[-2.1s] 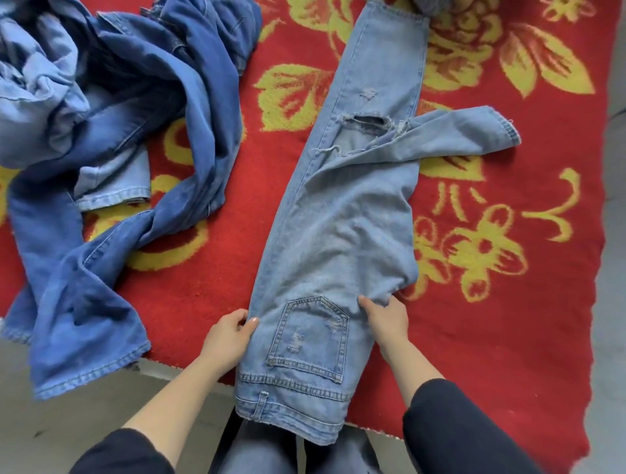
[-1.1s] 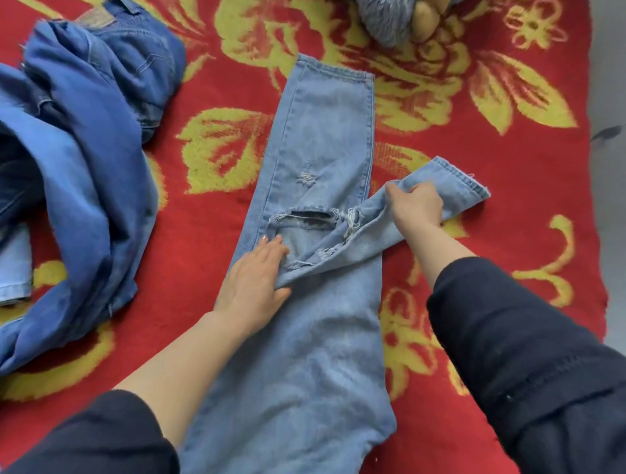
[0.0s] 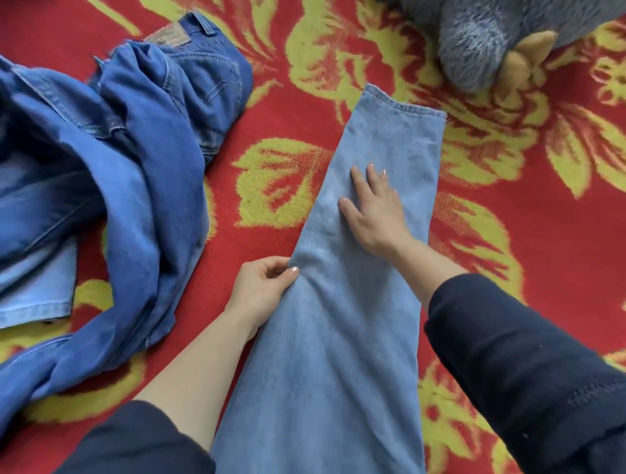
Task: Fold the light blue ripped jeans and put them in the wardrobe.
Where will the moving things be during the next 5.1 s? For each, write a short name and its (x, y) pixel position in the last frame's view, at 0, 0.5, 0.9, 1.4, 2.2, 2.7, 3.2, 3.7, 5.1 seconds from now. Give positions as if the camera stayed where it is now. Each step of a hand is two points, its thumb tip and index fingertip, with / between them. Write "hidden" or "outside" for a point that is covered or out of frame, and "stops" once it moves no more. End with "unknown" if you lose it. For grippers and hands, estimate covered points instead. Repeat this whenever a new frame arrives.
light blue ripped jeans: (342, 323) (336, 352) (329, 387) outside outside (356, 384) (357, 315) (359, 320) (337, 443)
left hand: (296, 270)/(304, 264) (261, 389)/(257, 348) outside outside (252, 442)/(270, 454) (293, 262)/(322, 269) (296, 330)/(292, 273) (266, 417)/(251, 353) (268, 376)/(264, 371)
right hand: (342, 198)/(354, 167) (356, 400)/(397, 356) outside outside outside (440, 314)/(440, 332) (402, 362)/(409, 340) (396, 443)/(407, 441) (415, 399)/(428, 381)

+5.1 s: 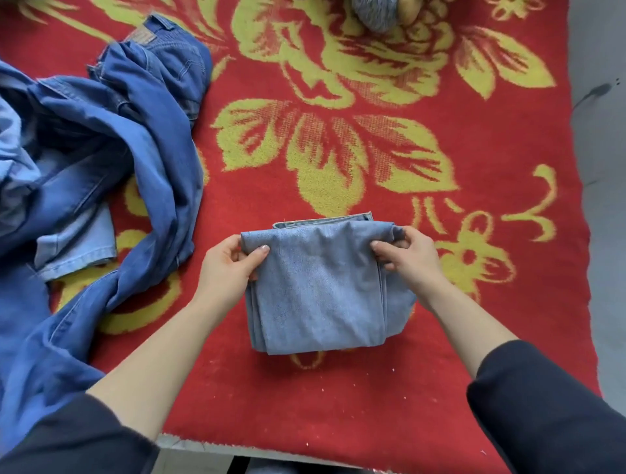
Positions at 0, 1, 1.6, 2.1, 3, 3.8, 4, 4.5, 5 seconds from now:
light blue ripped jeans: (323, 285) (310, 352) outside hidden hidden outside outside outside outside
left hand: (265, 248)/(262, 248) (258, 339)/(282, 304) outside unknown
right hand: (371, 247)/(380, 237) (346, 300)/(338, 289) outside unknown

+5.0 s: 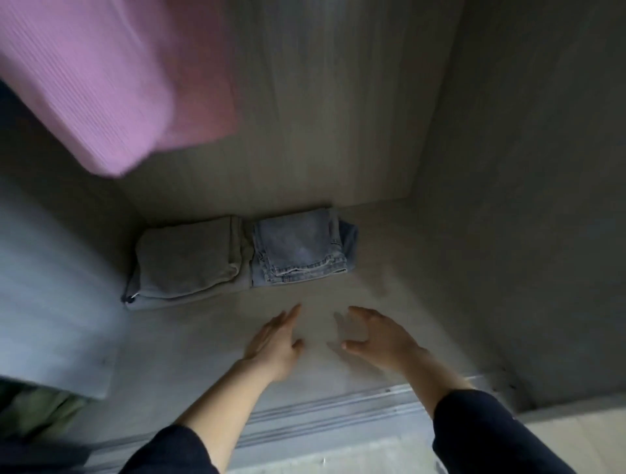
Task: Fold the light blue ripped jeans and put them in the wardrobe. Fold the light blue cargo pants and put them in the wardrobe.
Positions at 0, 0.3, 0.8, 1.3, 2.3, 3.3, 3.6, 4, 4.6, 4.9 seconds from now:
left hand: (302, 336)/(299, 298) (381, 347)/(380, 296) unknown
right hand: (339, 342)/(349, 302) (505, 352)/(492, 285) unknown

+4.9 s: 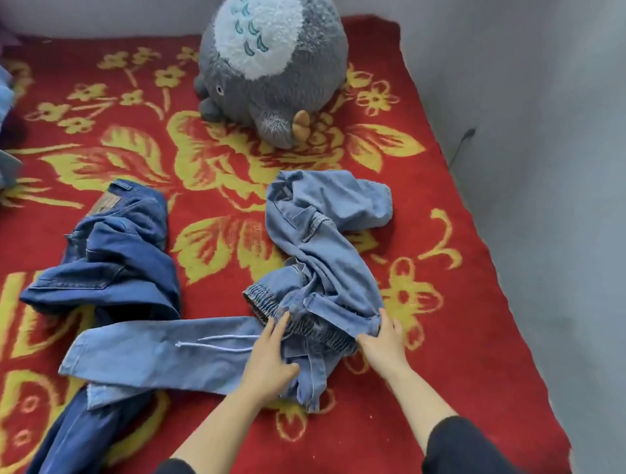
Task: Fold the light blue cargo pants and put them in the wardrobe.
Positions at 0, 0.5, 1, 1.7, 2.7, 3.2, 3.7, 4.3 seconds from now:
light blue cargo pants: (313, 283) (309, 280) (283, 279) (279, 289) (326, 327) (365, 394) (358, 391) (352, 340)
left hand: (291, 365)/(288, 310) (316, 305)/(306, 293) (209, 290)/(234, 281) (213, 404)/(221, 391) (235, 461)/(259, 418) outside outside (281, 274)/(273, 249)
right hand: (360, 334)/(374, 307) (344, 263)/(331, 251) (300, 365)/(329, 357) (356, 223)/(366, 192) (443, 437)/(405, 397) outside outside/(395, 451) (345, 277)/(347, 283)

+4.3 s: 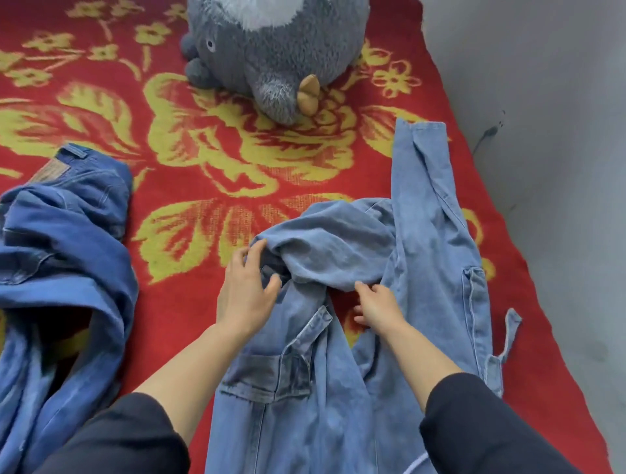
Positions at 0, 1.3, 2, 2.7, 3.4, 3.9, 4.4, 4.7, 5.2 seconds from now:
light blue cargo pants: (362, 366) (315, 314) (354, 376) (363, 408) (402, 384) (398, 326) (407, 280) (402, 287) (303, 277)
left hand: (274, 274)/(265, 241) (195, 231)/(199, 239) (235, 453)/(187, 442) outside (409, 316)/(385, 293) (391, 262)/(367, 246) (397, 235)/(368, 212) (390, 234)/(368, 214) (270, 170)/(270, 147)
right hand: (355, 283)/(356, 290) (332, 219)/(330, 224) (426, 437)/(470, 411) outside (461, 274)/(473, 269) (451, 222)/(468, 205) (477, 148)/(468, 157) (412, 177)/(415, 155) (319, 174)/(309, 142)

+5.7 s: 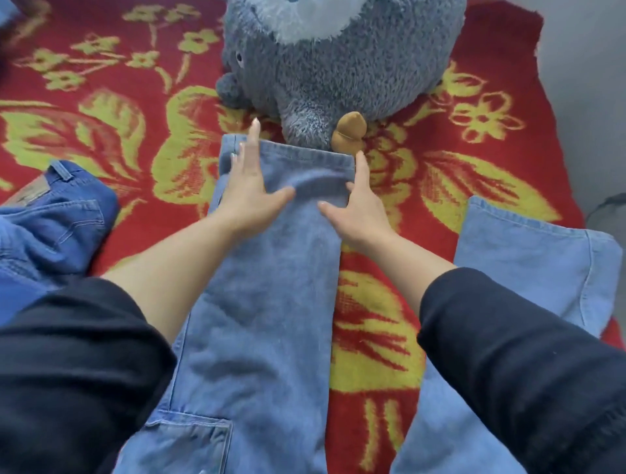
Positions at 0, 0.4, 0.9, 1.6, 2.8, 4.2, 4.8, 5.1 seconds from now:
light blue cargo pants: (274, 371) (275, 410) outside outside outside (251, 417) (227, 473) outside
left hand: (289, 186)/(260, 124) (291, 253)/(277, 222) outside outside outside outside/(160, 395) (142, 472)/outside outside
right hand: (321, 201)/(354, 152) (331, 252)/(337, 218) (598, 401)/(610, 375) outside outside (219, 193)/(237, 184) (271, 398)/(291, 341) outside/(311, 469)

